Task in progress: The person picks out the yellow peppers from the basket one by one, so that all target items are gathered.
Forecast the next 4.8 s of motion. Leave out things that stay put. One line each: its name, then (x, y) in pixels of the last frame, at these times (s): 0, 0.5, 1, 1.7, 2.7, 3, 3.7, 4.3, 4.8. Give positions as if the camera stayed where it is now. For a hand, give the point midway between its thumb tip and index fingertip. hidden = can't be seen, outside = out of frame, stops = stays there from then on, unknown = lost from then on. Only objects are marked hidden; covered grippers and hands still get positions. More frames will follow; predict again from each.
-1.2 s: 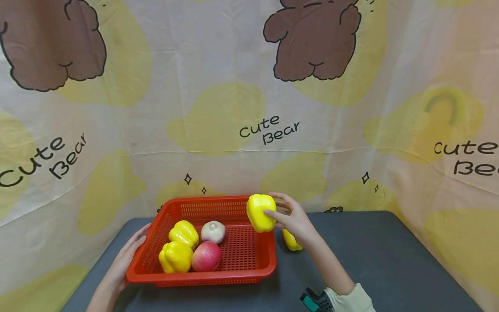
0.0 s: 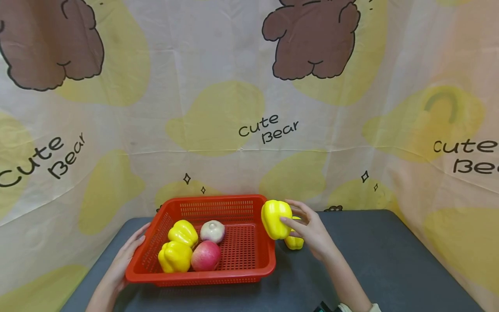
yellow bell pepper: (277, 219) (282, 218) (289, 216) (298, 213) (309, 211) (313, 211) (320, 215) (322, 220) (324, 226)
right hand: (280, 210) (286, 210) (292, 208) (302, 205) (313, 203) (318, 202) (323, 206) (326, 212) (329, 216)

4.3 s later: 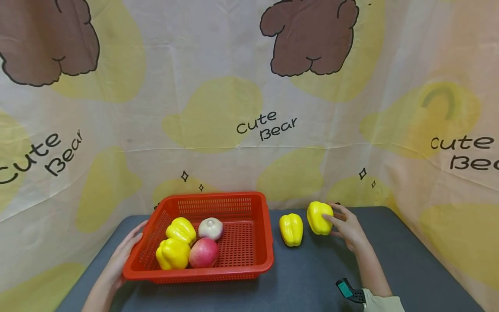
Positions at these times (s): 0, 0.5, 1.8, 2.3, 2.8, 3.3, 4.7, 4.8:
yellow bell pepper: (320, 218) (322, 223) (324, 229) stops
right hand: (324, 209) (327, 213) (328, 221) (329, 221) (332, 220) (335, 215) (326, 200) (325, 200)

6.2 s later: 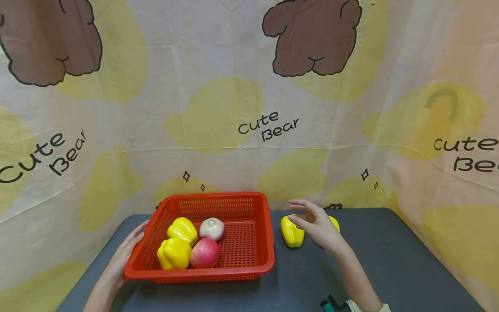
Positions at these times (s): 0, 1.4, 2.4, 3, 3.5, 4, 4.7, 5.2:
right hand: (286, 210) (236, 206) (209, 209) (196, 209) (185, 212) (179, 214) (179, 218) (176, 220)

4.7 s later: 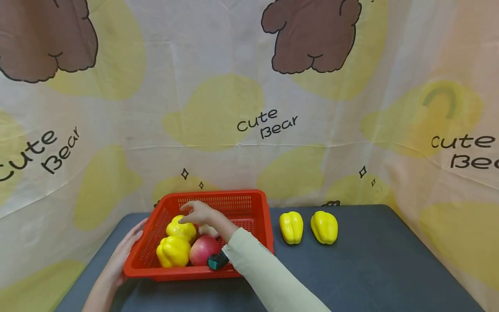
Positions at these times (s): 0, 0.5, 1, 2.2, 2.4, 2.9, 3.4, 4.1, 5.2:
right hand: (176, 218) (174, 219) (172, 223) (172, 229) (170, 230) (168, 230) (168, 224) (167, 219) (173, 216)

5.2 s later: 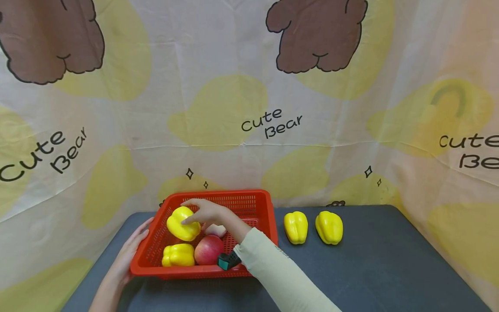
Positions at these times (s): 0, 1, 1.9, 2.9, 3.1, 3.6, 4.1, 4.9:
yellow bell pepper: (183, 224) (189, 222) (192, 220) (202, 221) (204, 221) (213, 219) (224, 217) (239, 217)
right hand: (178, 216) (184, 213) (188, 211) (198, 211) (201, 211) (211, 210) (223, 207) (241, 207)

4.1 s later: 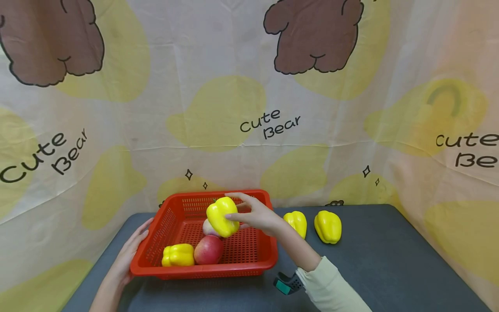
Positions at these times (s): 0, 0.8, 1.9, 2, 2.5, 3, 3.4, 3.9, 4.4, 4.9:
yellow bell pepper: (223, 217) (238, 217) (261, 217) (263, 218) (271, 220) (279, 223) (285, 226) (293, 228) (299, 232) (302, 237)
right hand: (222, 206) (240, 207) (264, 207) (266, 207) (274, 210) (282, 212) (288, 216) (296, 218) (302, 222) (306, 229)

